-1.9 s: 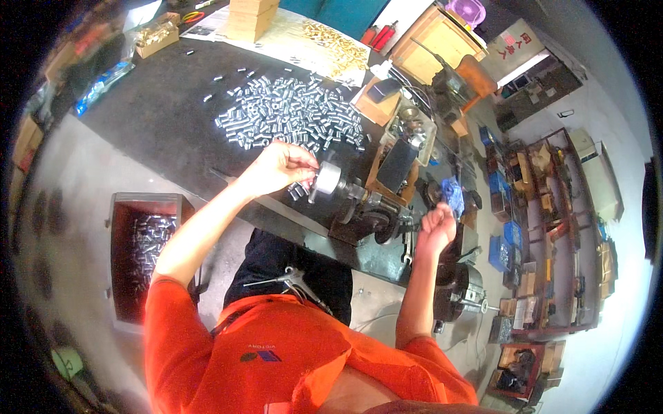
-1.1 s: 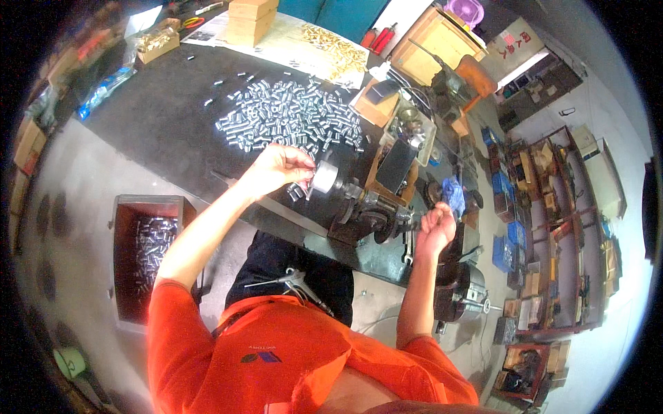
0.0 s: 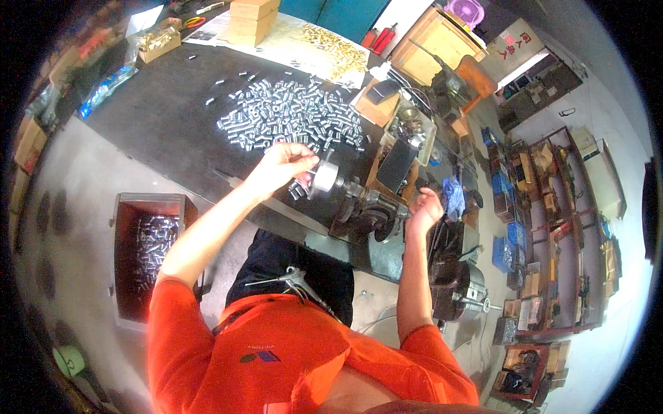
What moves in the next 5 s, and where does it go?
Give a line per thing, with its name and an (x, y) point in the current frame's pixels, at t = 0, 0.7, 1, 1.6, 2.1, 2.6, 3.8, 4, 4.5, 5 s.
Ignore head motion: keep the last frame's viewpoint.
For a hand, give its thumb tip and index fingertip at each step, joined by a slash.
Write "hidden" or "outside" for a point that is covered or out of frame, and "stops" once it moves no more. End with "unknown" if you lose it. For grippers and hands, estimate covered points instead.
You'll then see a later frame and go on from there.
black machine crank handle: (421, 208) (413, 214) (423, 239) (402, 234) (395, 242) (395, 243) (401, 254) (417, 245) (409, 217) (423, 237)
left hand: (317, 160)/(317, 166) (300, 167)/(301, 171) (192, 214)/(192, 213) (283, 194)/(291, 187) (278, 185)/(283, 178) (305, 169)/(309, 166) (309, 169)/(314, 168) stops
right hand: (429, 194)/(424, 190) (422, 198)/(415, 196) (448, 227)/(436, 221) (408, 217)/(403, 218) (405, 228)/(400, 226) (406, 229)/(402, 228) (416, 242)/(411, 238) (436, 232)/(426, 230) (417, 204)/(410, 202) (441, 224)/(431, 221)

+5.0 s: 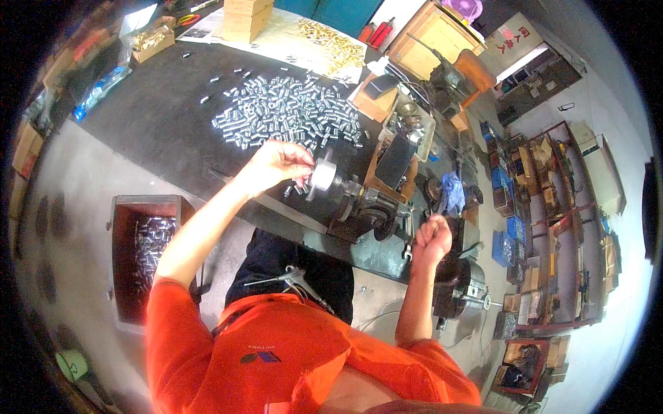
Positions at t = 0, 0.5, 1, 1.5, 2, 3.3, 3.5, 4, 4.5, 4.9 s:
black machine crank handle: (424, 235) (428, 219) (403, 226) (414, 248) (420, 209) (396, 240) (395, 240) (400, 249) (418, 207) (411, 248)
small silver metal sleeve: (313, 169) (313, 167) (312, 167) (312, 168) (244, 185) hidden hidden hidden hidden hidden
left hand: (308, 170)/(312, 165) (309, 169)/(312, 166) (309, 167)/(312, 163) (311, 166)/(313, 166) (243, 182)/(243, 182) (286, 188)/(286, 180) (294, 171)/(301, 168) (308, 167)/(315, 163) stops
right hand: (442, 222)/(433, 219) (446, 208)/(438, 202) (410, 209)/(406, 209) (437, 237)/(425, 232) (435, 194)/(427, 190) (406, 230)/(403, 227) (406, 231)/(402, 227) (414, 239)/(410, 236) (427, 192)/(423, 189) (427, 235)/(420, 234)

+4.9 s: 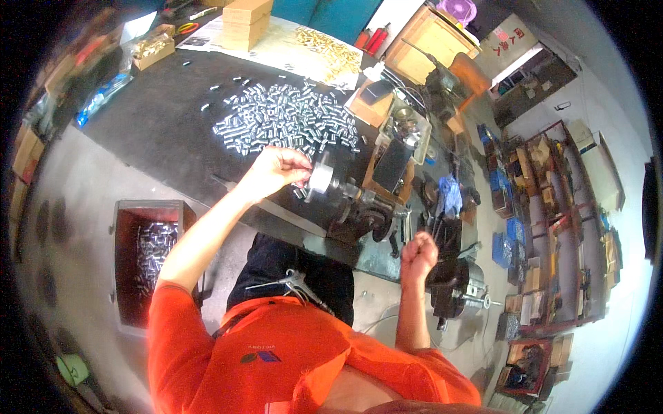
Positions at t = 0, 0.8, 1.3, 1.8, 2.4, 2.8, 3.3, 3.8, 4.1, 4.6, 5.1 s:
black machine crank handle: (409, 249) (402, 233) (410, 250) (422, 214) (400, 233) (394, 243) (393, 243) (393, 244) (391, 237) (394, 244) (405, 252)
small silver metal sleeve: (311, 172) (314, 171) (307, 173) (229, 193) hidden hidden hidden hidden hidden hidden hidden
left hand: (306, 173)/(311, 168) (308, 172)/(312, 168) (303, 170)/(308, 167) (223, 192)/(226, 187) (282, 187)/(286, 179) (280, 186)/(285, 181) (289, 184)/(288, 177) (292, 191)/(291, 186) (288, 192)/(285, 190) (304, 173)/(309, 169) (308, 172)/(313, 169)
right hand: (425, 237)/(419, 235) (407, 218)/(402, 218) (430, 239)/(420, 237) (437, 203)/(432, 197) (406, 218)/(401, 216) (405, 228)/(399, 226) (404, 229)/(400, 225) (403, 234)/(400, 230) (399, 230)/(397, 227) (403, 232)/(399, 229) (424, 239)/(415, 239)

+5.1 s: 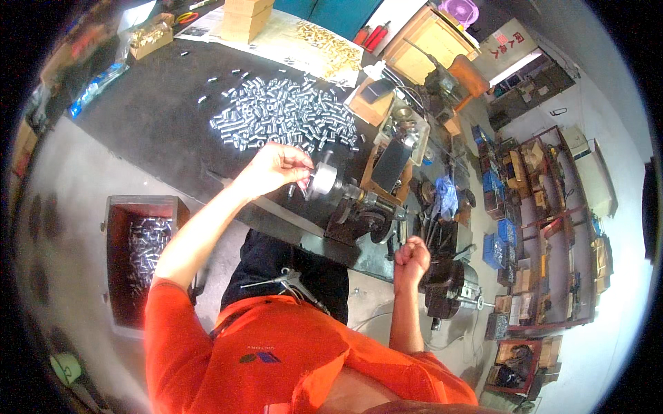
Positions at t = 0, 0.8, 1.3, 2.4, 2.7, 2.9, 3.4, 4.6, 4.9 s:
black machine crank handle: (402, 253) (399, 251) (421, 222) (398, 252) (411, 211) (423, 224) (391, 237) (389, 244) (390, 247)
small silver metal sleeve: (313, 172) (312, 172) (312, 170) (308, 172) (309, 170) (299, 170) hidden hidden hidden
left hand: (307, 172)/(312, 168) (307, 174)/(311, 169) (308, 173)/(312, 169) (304, 171)/(306, 168) (304, 168)/(306, 163) (289, 169)/(292, 164) (155, 237)/(152, 235) (299, 174)/(305, 167) (306, 172)/(312, 168)
right hand: (421, 240)/(412, 239) (414, 241)/(408, 239) (442, 214)/(434, 210) (416, 239)/(408, 238) (417, 198)/(411, 195) (441, 215)/(433, 209) (401, 225)/(398, 222) (400, 232)/(397, 228) (402, 236)/(399, 233)

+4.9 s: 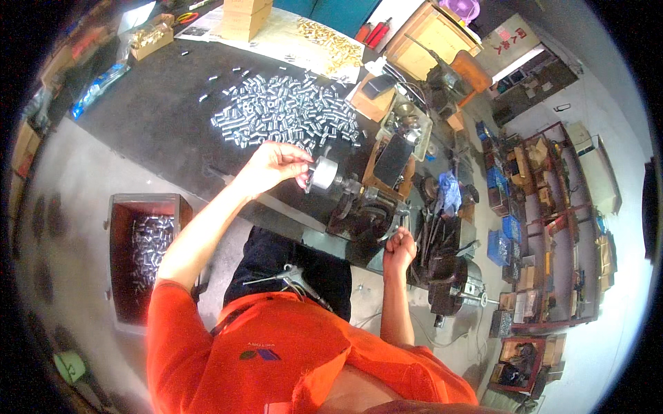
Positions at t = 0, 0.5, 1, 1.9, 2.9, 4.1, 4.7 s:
air blow gun with hose: (294, 276) (294, 276) (294, 276) (294, 276) (294, 276) (344, 147) (387, 115)
black machine crank handle: (393, 243) (422, 210) (406, 248) (395, 238) (400, 215) stops
small silver metal sleeve: (312, 167) (313, 168) (312, 169) (311, 169) (220, 186) hidden hidden
left hand: (306, 168)/(312, 165) (307, 169)/(312, 165) (309, 170)/(312, 167) (307, 168)/(310, 166) (214, 183)/(216, 180) (231, 159)/(232, 157) (230, 160)/(232, 157)
right hand: (405, 233)/(401, 229) (437, 195)/(432, 191) (424, 237)/(416, 236) (406, 224)/(401, 222) (317, 289)/(313, 285) (357, 158)/(361, 166) (391, 134)/(383, 140)

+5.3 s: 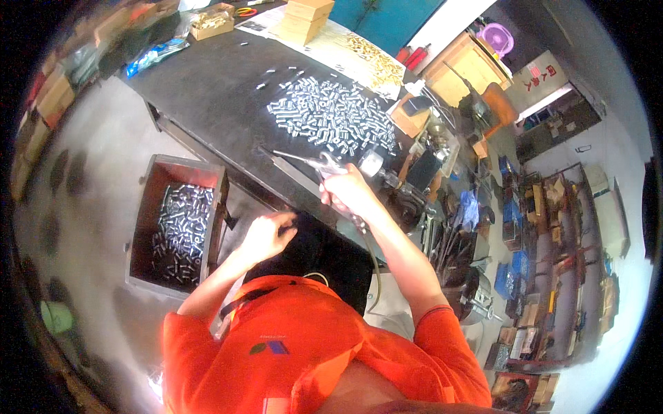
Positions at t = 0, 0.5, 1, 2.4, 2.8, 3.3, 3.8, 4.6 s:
air blow gun with hose: (327, 166) (300, 165) (245, 170) (205, 166) (219, 163) (223, 170) (248, 178) (289, 188)
black machine crank handle: (425, 221) (425, 221) (425, 221) (425, 221) (425, 221) (425, 221) (424, 228) (423, 239)
left hand: (295, 231)/(293, 219) (287, 223)/(287, 213) (284, 194)/(285, 182) (222, 162)/(226, 149) (242, 162)/(243, 152) (240, 147)/(244, 146) (265, 188)/(263, 188) (305, 200)/(290, 200)
right hand: (330, 185)/(327, 186) (299, 183)/(309, 181) (272, 195)/(288, 179) (416, 303)/(425, 289) (413, 305)/(422, 293) (424, 301)/(436, 286) (419, 276)/(421, 262) (435, 225)/(426, 215)

